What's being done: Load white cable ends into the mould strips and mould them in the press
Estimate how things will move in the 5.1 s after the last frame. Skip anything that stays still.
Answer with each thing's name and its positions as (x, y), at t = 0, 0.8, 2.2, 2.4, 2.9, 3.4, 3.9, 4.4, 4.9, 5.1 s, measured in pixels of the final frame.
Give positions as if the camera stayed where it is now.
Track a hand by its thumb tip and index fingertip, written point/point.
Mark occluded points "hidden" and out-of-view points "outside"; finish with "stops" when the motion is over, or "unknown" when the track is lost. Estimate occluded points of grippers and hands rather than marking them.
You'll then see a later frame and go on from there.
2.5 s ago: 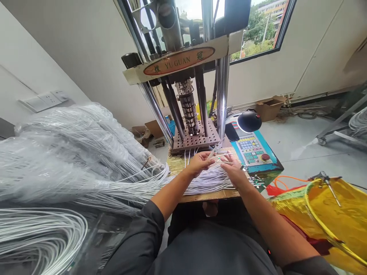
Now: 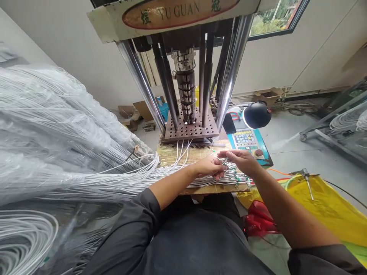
small bunch of white cables: (222, 163) (215, 179) (209, 172) (209, 172) (210, 173) (211, 173) (212, 174) (213, 174) (198, 171) (199, 170)
left hand: (231, 169)/(223, 173) (229, 169)/(224, 178) (212, 171)/(215, 172) (212, 171)/(215, 172) (212, 173)/(214, 175) (213, 174)/(212, 177) (213, 174)/(212, 178) (214, 173)/(215, 176) (209, 156)/(209, 156) (205, 149)/(205, 152)
right hand: (226, 152)/(220, 153) (219, 167)/(212, 153) (218, 164)/(214, 158) (219, 164)/(215, 158) (219, 165)/(215, 159) (220, 166)/(216, 160) (220, 166)/(216, 160) (220, 168)/(216, 160) stops

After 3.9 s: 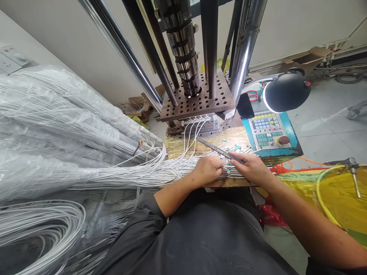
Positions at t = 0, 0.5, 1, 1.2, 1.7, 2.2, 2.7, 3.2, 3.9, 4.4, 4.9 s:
small bunch of white cables: (222, 168) (223, 167) (206, 165) (206, 164) (207, 153) (206, 163) (210, 163) (210, 164) (210, 171) (210, 173) (213, 173)
left hand: (223, 168)/(222, 172) (224, 167)/(226, 170) (218, 149)/(219, 149) (213, 141)/(214, 144) (218, 126)/(219, 132) (224, 143)/(223, 146) (227, 143)/(227, 143) (226, 145)/(225, 145) (223, 160)/(224, 158) (223, 162)/(226, 163) (225, 161)/(226, 162)

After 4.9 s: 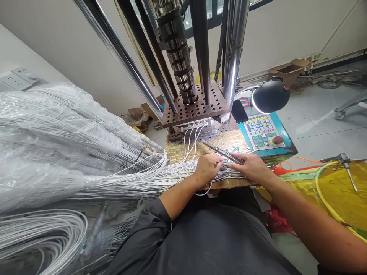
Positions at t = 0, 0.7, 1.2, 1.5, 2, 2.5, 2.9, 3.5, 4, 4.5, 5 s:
small bunch of white cables: (214, 174) (219, 169) (211, 170) (207, 170) (208, 170) (211, 171) (211, 170) (212, 173) (210, 170) stops
left hand: (224, 161)/(226, 163) (224, 164)/(224, 166) (221, 156)/(219, 160) (213, 152)/(210, 159) (214, 153)/(212, 155) (218, 155)/(213, 161) (219, 155)/(213, 160) (225, 159)/(219, 156) (216, 151)/(217, 148) (213, 150)/(214, 154) (214, 152)/(214, 156)

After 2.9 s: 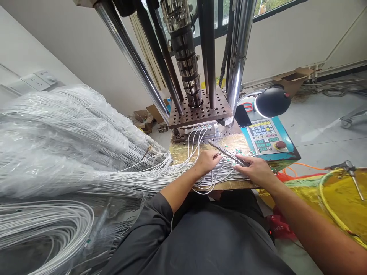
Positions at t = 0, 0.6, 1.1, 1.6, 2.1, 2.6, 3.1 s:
left hand: (222, 157)/(216, 162) (228, 161)/(222, 158) (219, 153)/(221, 151) (216, 152)/(217, 156) (217, 154)/(217, 158) (216, 152)/(216, 156) (225, 158)/(221, 150)

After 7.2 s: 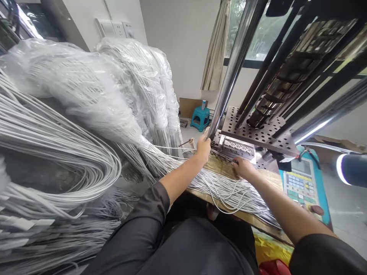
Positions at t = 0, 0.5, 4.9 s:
small bunch of white cables: (232, 200) (232, 200) (235, 167)
metal mould strip: hidden (279, 205) (250, 155)
right hand: (232, 162)/(232, 160) (249, 168)/(248, 161) (254, 160)/(252, 150)

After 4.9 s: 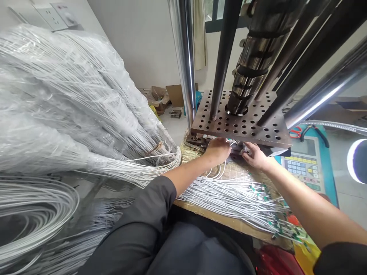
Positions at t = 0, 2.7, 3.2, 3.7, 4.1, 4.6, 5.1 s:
left hand: (230, 149)/(227, 149) (182, 203)/(171, 192) (172, 216)/(168, 200) (229, 197)/(229, 200) (232, 189)/(233, 189) (251, 192)/(243, 191) (256, 202)/(242, 198)

